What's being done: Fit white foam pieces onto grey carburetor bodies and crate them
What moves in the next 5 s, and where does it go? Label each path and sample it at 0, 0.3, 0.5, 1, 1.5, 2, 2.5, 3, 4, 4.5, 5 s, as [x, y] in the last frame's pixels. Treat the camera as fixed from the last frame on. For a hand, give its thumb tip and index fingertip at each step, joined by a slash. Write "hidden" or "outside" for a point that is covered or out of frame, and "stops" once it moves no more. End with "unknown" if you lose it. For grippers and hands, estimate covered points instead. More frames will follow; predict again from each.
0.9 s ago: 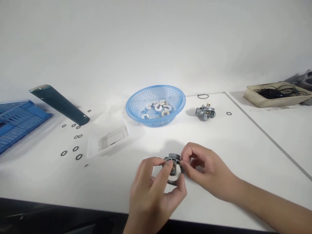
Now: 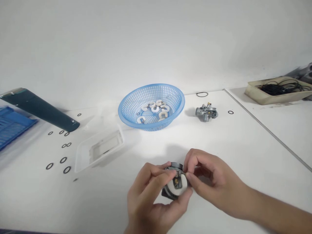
left hand: [181, 181]/[177, 174] [178, 182]/[176, 172] [177, 183]/[175, 175] [177, 187]/[177, 180] [175, 187]/[176, 181] [177, 186]/[174, 177] [176, 184]/[176, 177] [180, 185]/[174, 176] [182, 190]/[173, 181] [176, 187]/[173, 173] [176, 190]/[172, 172]
right hand: [185, 177]/[192, 180] [185, 175]/[193, 180] [185, 175]/[191, 181] [187, 179]/[194, 186] [189, 180]/[190, 187] [186, 177]/[189, 184] [186, 176]/[190, 181] [186, 175]/[190, 180] [183, 177]/[188, 180] stops

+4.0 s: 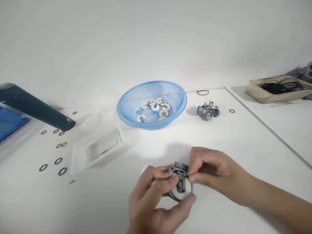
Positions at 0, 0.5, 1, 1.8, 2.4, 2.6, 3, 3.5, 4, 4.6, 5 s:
left hand: [186, 192]/[177, 183] [179, 188]/[177, 175] [180, 192]/[176, 173] [179, 191]/[178, 169] [181, 192]/[181, 170] [181, 193]/[179, 170] [183, 193]/[180, 173] [182, 193]/[182, 173] [180, 193]/[178, 169] stops
right hand: [187, 179]/[192, 181] [191, 179]/[191, 178] [189, 178]/[190, 180] [187, 174]/[192, 178] [188, 176]/[193, 179] [189, 178]/[191, 179] [189, 178]/[191, 179] [192, 190]/[191, 180] [188, 176]/[187, 176] [187, 175]/[187, 176] [188, 173]/[187, 173]

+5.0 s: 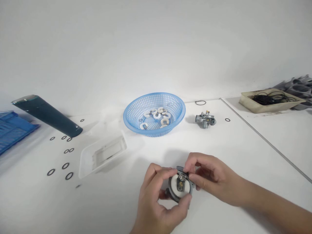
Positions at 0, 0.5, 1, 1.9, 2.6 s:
left hand: [181, 196]/[178, 173] [182, 196]/[179, 176] [183, 195]/[177, 175] [184, 197]/[179, 177] [185, 200]/[182, 178]
right hand: [188, 176]/[187, 177] [194, 205]/[185, 172] [188, 208]/[184, 173] [192, 194]/[176, 174] [187, 182]/[177, 175]

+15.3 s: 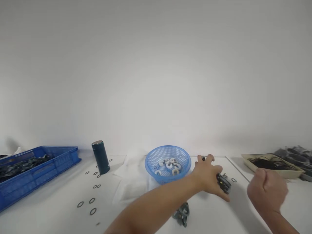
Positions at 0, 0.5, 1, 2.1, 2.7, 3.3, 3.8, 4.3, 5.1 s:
grey carburetor body with brass fittings: [182, 214] [182, 214] [182, 214] [182, 214] [181, 215] [179, 219] [178, 223] [174, 215] [174, 215]
grey carburetor body: [204, 159] [199, 170] stops
white C-shaped foam piece: hidden hidden hidden [165, 181] [167, 196] [171, 192] [172, 198] [177, 200] [183, 213]
left hand: [233, 204]/[221, 178] [237, 207]/[214, 178] [176, 157]/[173, 153] [170, 180]/[165, 185] [169, 195]/[168, 200] [168, 191]/[169, 194] [172, 191]/[175, 190] [175, 198]/[179, 192] [185, 227]/[181, 217]
right hand: [259, 171]/[260, 180] [250, 170]/[251, 178] [235, 169]/[234, 175] [203, 183]/[202, 190] [188, 202]/[193, 222] unknown

